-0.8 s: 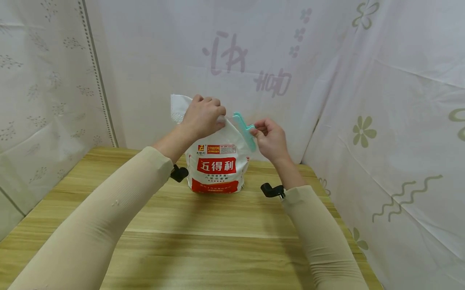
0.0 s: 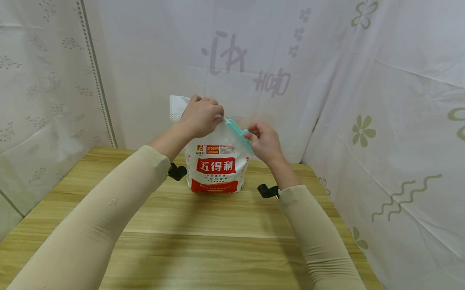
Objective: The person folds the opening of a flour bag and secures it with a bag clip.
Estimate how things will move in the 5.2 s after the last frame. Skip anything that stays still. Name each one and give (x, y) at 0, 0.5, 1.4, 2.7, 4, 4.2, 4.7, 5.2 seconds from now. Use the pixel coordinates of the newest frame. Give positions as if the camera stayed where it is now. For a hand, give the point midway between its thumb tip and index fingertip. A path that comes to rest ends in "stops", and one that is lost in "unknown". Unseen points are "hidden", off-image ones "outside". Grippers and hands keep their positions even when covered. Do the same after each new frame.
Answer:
left hand: (230, 118) (230, 118) (229, 116) (230, 116) (234, 116) (232, 117) (233, 118) (228, 97)
right hand: (255, 133) (252, 133) (249, 132) (249, 132) (260, 154) stops

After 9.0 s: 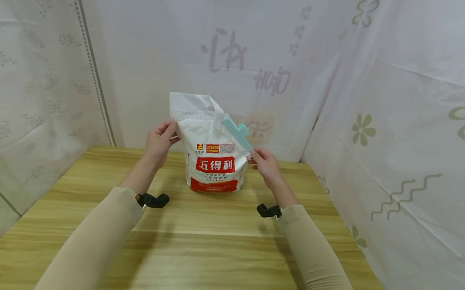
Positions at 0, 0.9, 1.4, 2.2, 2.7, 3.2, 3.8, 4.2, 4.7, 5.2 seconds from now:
left hand: (186, 122) (184, 124) (191, 142) (195, 147) (189, 151) (194, 153) (192, 156) (196, 164) stops
right hand: (259, 151) (260, 152) (256, 156) (254, 160) (258, 162) (253, 164) (256, 166) (251, 170) (252, 171) (252, 173)

